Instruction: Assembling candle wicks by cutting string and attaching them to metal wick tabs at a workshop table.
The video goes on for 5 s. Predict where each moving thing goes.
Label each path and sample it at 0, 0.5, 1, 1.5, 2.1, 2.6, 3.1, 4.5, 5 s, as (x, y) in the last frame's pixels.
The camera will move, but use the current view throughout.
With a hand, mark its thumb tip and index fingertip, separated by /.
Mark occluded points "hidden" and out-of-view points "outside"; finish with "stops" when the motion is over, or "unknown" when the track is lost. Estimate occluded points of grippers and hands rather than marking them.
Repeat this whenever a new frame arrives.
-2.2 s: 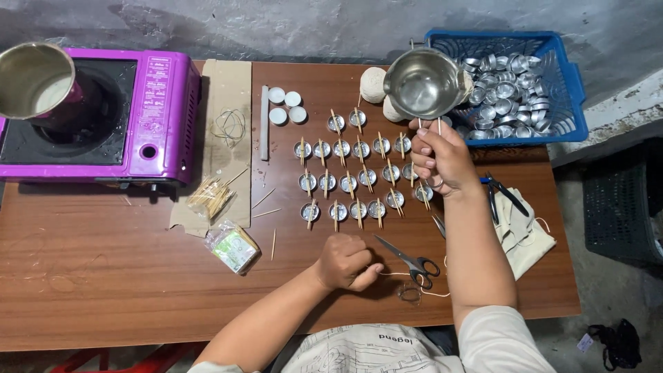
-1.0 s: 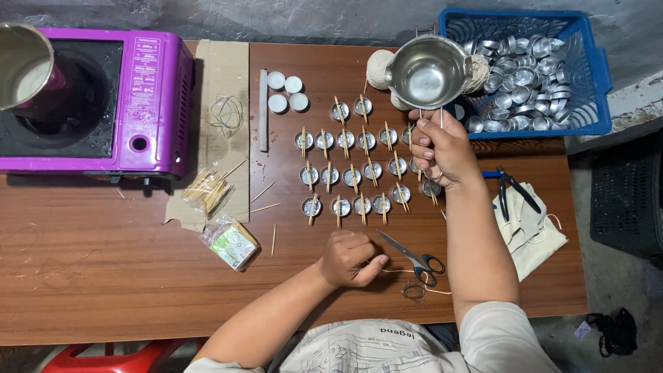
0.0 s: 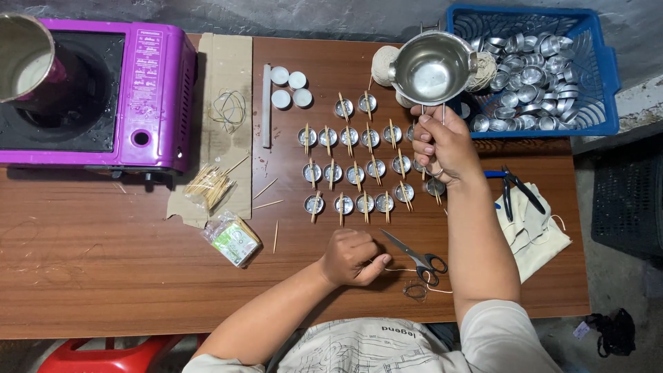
small steel pouring pot with wire handle: (432, 68) (431, 67) (432, 68) (432, 68) (432, 68) (432, 68) (429, 68) (403, 80) (402, 81)
right hand: (422, 117)/(413, 109) (421, 116)/(412, 109) (421, 116)/(413, 109) (421, 116)/(413, 109) (421, 117)/(413, 110) (421, 117)/(412, 110) (422, 116)/(412, 109) (398, 128)/(389, 120) (396, 128)/(389, 121)

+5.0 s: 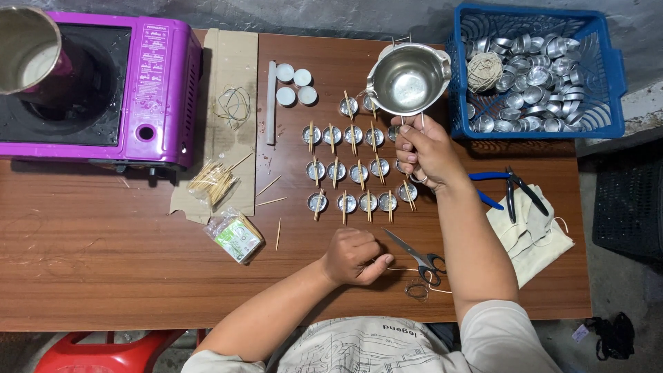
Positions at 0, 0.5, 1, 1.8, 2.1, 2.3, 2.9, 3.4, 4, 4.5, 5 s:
small steel pouring pot with wire handle: (408, 80) (409, 80) (411, 79) (518, 94) (531, 101) (532, 103) (531, 105) (527, 105) (524, 105) (523, 105) (507, 106)
right hand: (402, 127)/(394, 120) (403, 127)/(395, 120) (407, 127)/(398, 120) (501, 154)/(488, 139) (511, 160)/(497, 144) (512, 161)/(500, 146) (509, 159)/(497, 145) (507, 159)/(496, 145) (505, 159)/(494, 145) (504, 159)/(493, 145) (494, 160)/(482, 147)

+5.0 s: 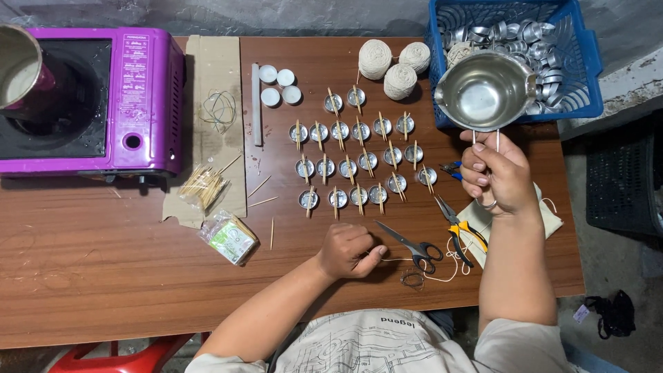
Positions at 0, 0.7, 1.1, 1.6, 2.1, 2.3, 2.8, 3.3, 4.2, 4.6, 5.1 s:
small steel pouring pot with wire handle: (485, 92) (474, 92) (472, 93) (470, 92) (469, 92) (469, 92) (451, 95) (437, 97) stops
right hand: (477, 146)/(464, 134) (467, 148)/(454, 136) (465, 148)/(454, 136) (464, 146)/(452, 136) (463, 147)/(451, 135) (463, 147)/(450, 136) (449, 149)/(436, 139) (435, 152)/(422, 140) stops

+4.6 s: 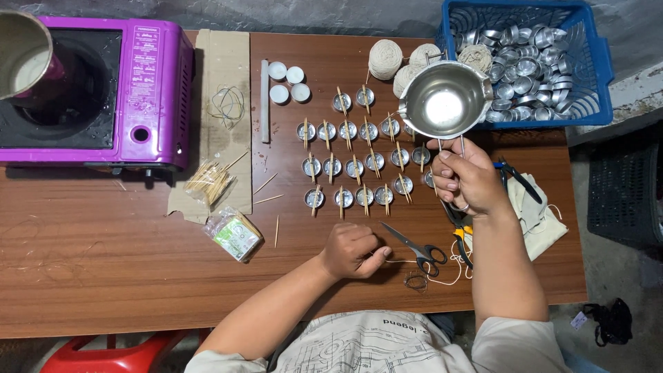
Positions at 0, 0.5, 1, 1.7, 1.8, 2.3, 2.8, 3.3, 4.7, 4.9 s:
small steel pouring pot with wire handle: (445, 99) (445, 100) (438, 99) (420, 97) (418, 97) (412, 99) (412, 98) (412, 98) (398, 99) (393, 98)
right hand: (441, 155)/(429, 144) (441, 154)/(429, 143) (439, 153)/(426, 142) (421, 151)/(409, 141) (419, 151)/(407, 142) (413, 150)/(402, 141) (414, 149)/(401, 140) (414, 150)/(401, 141) (406, 149)/(394, 140) (399, 148)/(387, 140)

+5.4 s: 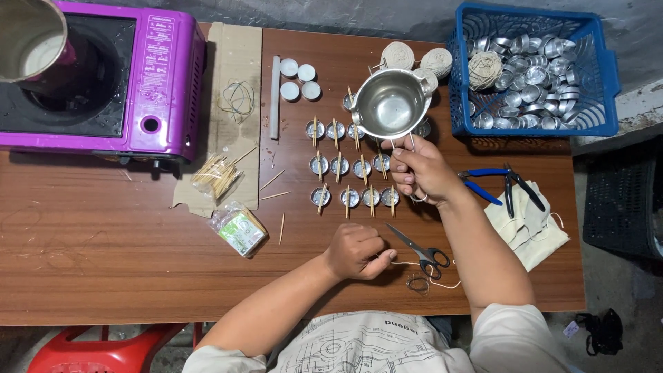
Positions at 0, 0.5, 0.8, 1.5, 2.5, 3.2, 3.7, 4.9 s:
small steel pouring pot with wire handle: (391, 104) (389, 104) (389, 104) (385, 104) (365, 101) (362, 101) (363, 101) (510, 158)
right hand: (396, 152)/(383, 144) (393, 153)/(380, 144) (393, 153)/(381, 144) (392, 152)/(380, 144) (374, 149)/(362, 143) (371, 150)/(359, 143) (371, 148)/(359, 142) (491, 210)/(480, 193)

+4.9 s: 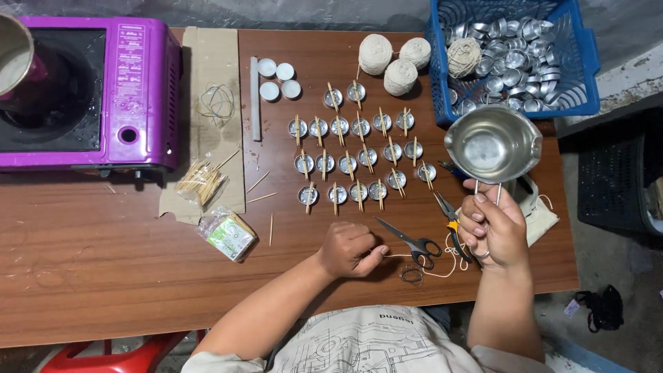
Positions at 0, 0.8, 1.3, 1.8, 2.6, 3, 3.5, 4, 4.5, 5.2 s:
small steel pouring pot with wire handle: (492, 144) (490, 143) (488, 145) (487, 145) (487, 146) (487, 145) (475, 140) stops
right hand: (477, 197)/(465, 181) (469, 190)/(461, 177) (467, 191)/(460, 178) (467, 191)/(460, 178) (468, 192)/(461, 178) (468, 194)/(459, 180) (458, 191)/(449, 177) stops

